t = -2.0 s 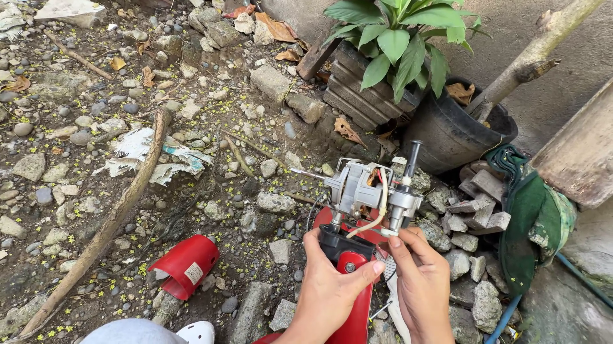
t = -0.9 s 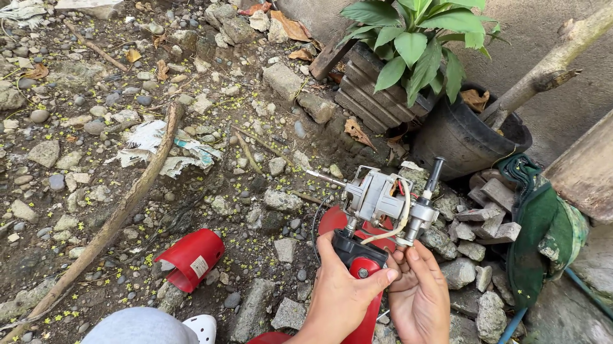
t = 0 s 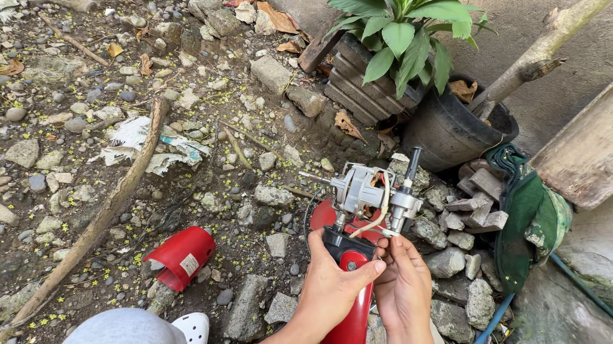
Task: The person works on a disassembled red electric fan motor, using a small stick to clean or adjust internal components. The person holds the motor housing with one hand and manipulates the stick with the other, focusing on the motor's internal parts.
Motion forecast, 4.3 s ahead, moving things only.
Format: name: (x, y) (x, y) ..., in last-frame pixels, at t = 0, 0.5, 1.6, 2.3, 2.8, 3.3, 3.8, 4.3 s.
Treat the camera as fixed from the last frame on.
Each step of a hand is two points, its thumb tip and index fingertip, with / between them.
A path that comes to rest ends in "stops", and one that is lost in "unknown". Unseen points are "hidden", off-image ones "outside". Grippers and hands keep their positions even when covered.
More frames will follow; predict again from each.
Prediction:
right hand: (400, 241)/(391, 238) (395, 241)/(391, 238) (400, 241)/(394, 240) (408, 244)/(403, 238) (407, 249)/(406, 242) stops

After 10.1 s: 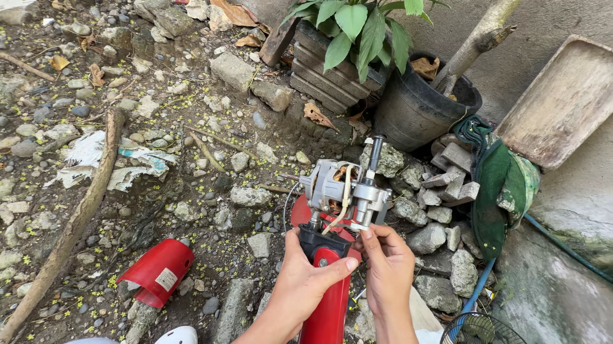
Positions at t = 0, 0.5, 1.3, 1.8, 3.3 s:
left hand: (354, 258)/(322, 232) (354, 260)/(320, 234) (357, 259)/(318, 231) (354, 264)/(309, 224) (351, 259)/(299, 217)
right hand: (368, 233)/(365, 229) (367, 233)/(363, 230) (379, 234)/(375, 229) (381, 233)/(378, 227) (367, 244)/(372, 236)

